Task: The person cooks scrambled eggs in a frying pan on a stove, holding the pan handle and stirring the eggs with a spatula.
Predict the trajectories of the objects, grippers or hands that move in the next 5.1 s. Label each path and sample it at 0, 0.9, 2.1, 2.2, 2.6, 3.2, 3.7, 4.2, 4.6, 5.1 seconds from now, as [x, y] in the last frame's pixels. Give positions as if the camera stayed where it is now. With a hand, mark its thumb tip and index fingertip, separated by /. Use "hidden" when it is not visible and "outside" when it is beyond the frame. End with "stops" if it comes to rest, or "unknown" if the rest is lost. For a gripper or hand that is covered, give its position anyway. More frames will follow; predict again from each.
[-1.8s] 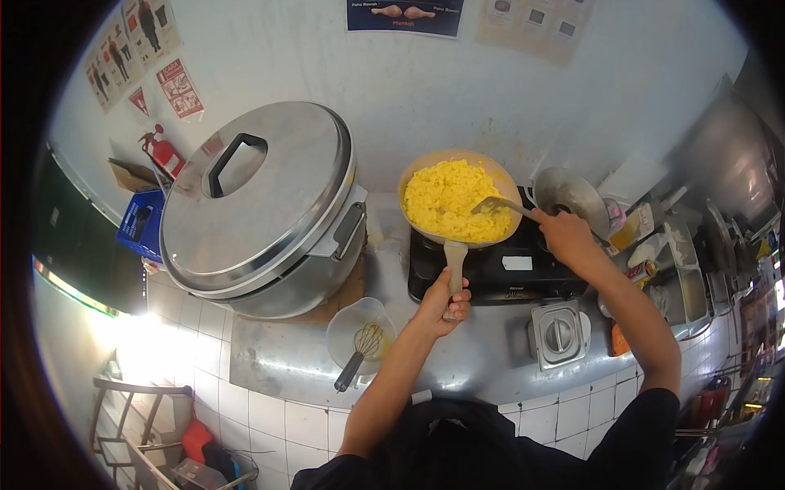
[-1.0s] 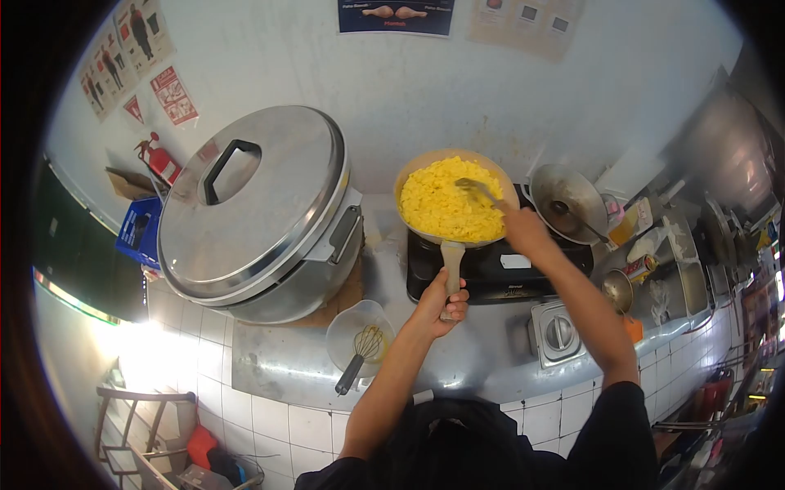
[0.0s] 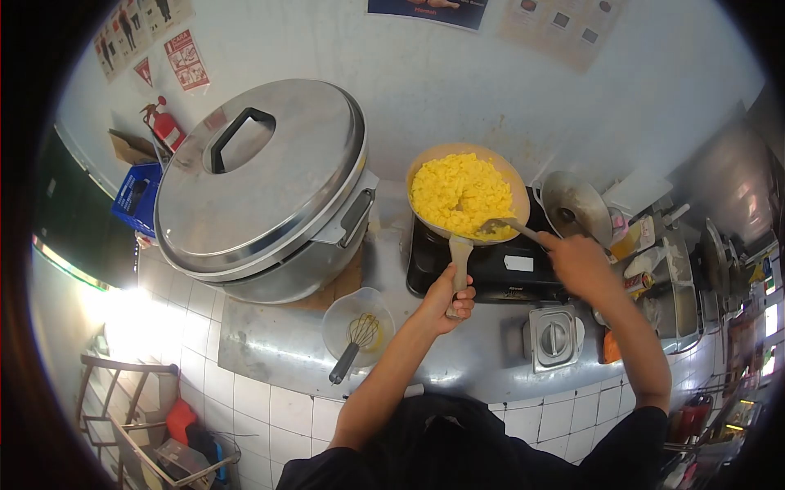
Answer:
grey slotted spatula: [514, 225] [525, 204] [493, 188] [505, 207] [471, 201] [476, 177] [518, 178] [485, 212] [486, 203] [506, 166]
right hand: [558, 257]/[545, 234] [549, 230]/[550, 226] [524, 219]/[511, 194] [539, 241]/[523, 212] [500, 238]/[489, 209] [497, 205]/[492, 186] [540, 206]/[540, 196] [528, 248]/[513, 219] [514, 234]/[503, 207] [527, 186]/[524, 180]

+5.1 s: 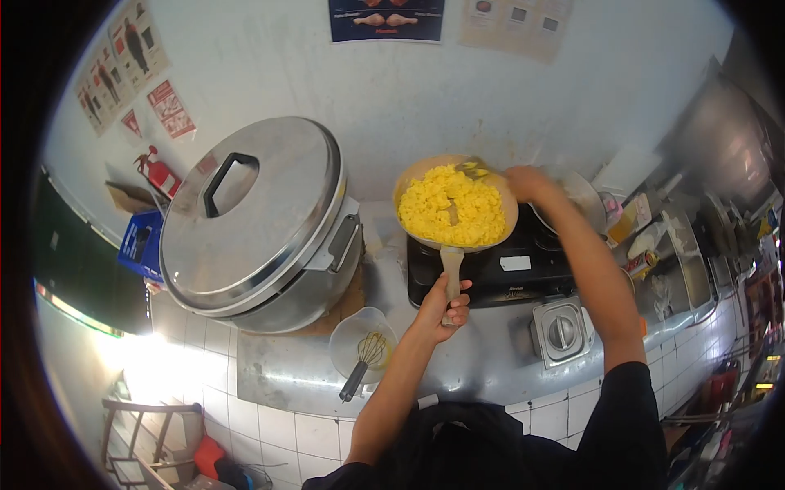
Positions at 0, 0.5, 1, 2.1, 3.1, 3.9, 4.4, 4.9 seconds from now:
grey slotted spatula: [486, 170] [497, 204] [455, 213] [493, 231] [490, 194] [503, 179] [494, 209] [479, 193]
right hand: [510, 186]/[506, 181] [531, 224]/[525, 214] [486, 244]/[475, 221] [532, 260]/[514, 237] [520, 212]/[506, 198] [525, 206]/[523, 194] [536, 236]/[524, 211] [508, 213]/[503, 200]

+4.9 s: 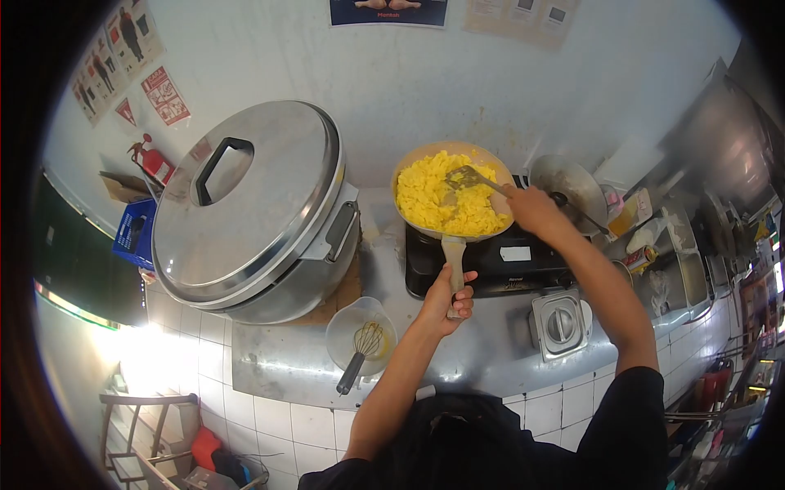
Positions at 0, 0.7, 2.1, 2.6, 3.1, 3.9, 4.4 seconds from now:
grey slotted spatula: [481, 181] [485, 190] [484, 188] [470, 190] [498, 182] [465, 174] [478, 171]
right hand: [510, 202]/[506, 189] [517, 217]/[508, 200] [521, 209]/[516, 193] [511, 223]/[501, 204] [516, 214]/[521, 204] [486, 198]/[485, 184] [524, 200]/[513, 181]

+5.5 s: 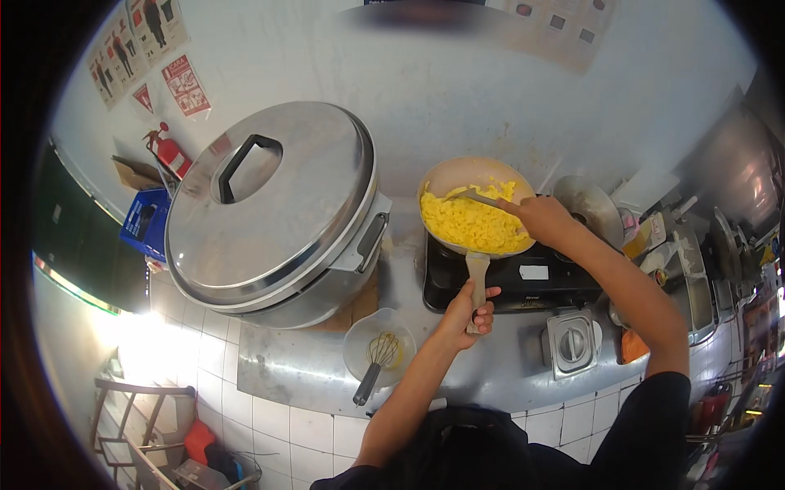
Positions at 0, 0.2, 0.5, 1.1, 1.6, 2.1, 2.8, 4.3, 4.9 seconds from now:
grey slotted spatula: [481, 198] [499, 217] [485, 234] [496, 175] [516, 206] [465, 222] [476, 218] [489, 204] [499, 208]
right hand: [529, 219]/[502, 200] [553, 243]/[527, 219] [523, 268]/[504, 239] [527, 196]/[519, 184] [565, 235]/[553, 213] [499, 253]/[494, 239] [507, 246]/[492, 223] [507, 231]/[502, 214] [530, 236]/[520, 215]

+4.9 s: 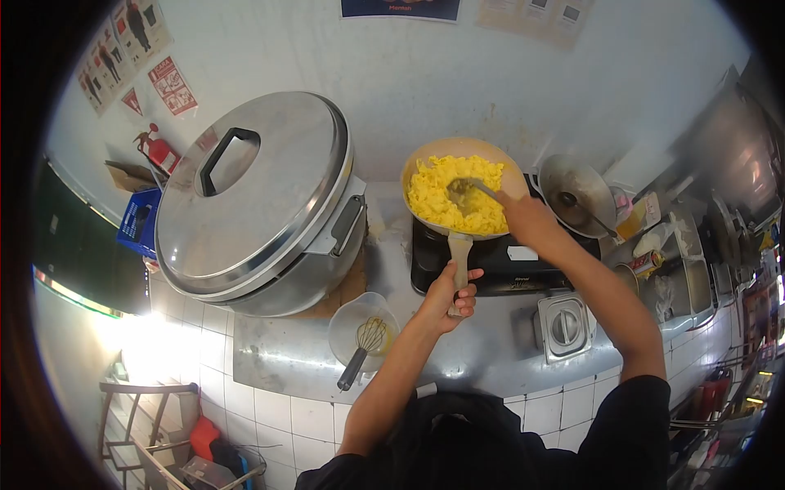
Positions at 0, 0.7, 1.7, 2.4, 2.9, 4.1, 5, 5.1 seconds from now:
grey slotted spatula: [480, 186] [494, 192] [504, 158] [487, 178] [521, 214] [481, 179] [512, 185] [507, 163]
right hand: [512, 214]/[502, 193] [535, 224]/[523, 199] [528, 181]/[523, 170] [516, 208]/[512, 191] [564, 221]/[548, 212] [508, 188]/[502, 178] [547, 199]/[542, 191] [533, 182]/[530, 173]

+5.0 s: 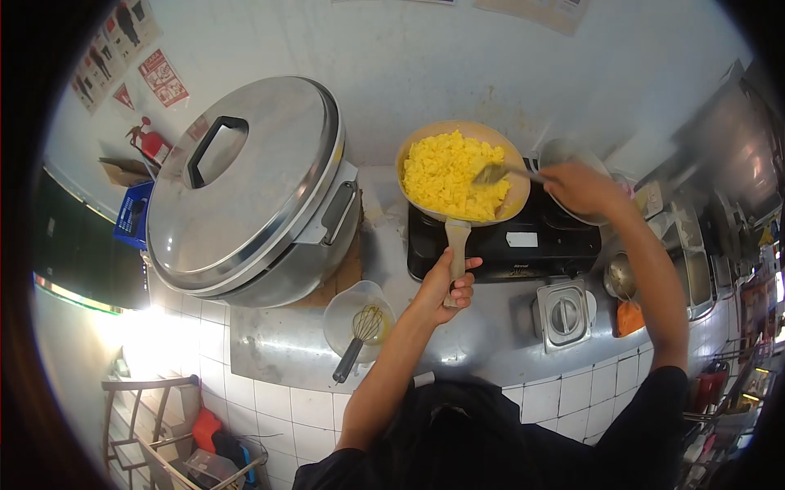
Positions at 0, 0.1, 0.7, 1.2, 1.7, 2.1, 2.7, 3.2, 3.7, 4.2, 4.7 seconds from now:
grey slotted spatula: [512, 170] [506, 147] [521, 194] [501, 159] [468, 179] [526, 171] [487, 149] [508, 185] [482, 193] [471, 190] [520, 193]
right hand: [549, 185]/[543, 177] [534, 167]/[531, 157] [553, 218]/[542, 200] [536, 175]/[531, 168] [498, 205]/[495, 193] [568, 187]/[559, 175] [521, 153]/[523, 153] [548, 203]/[543, 196] [509, 223]/[505, 202] [496, 216]/[491, 199] [565, 219]/[559, 203]

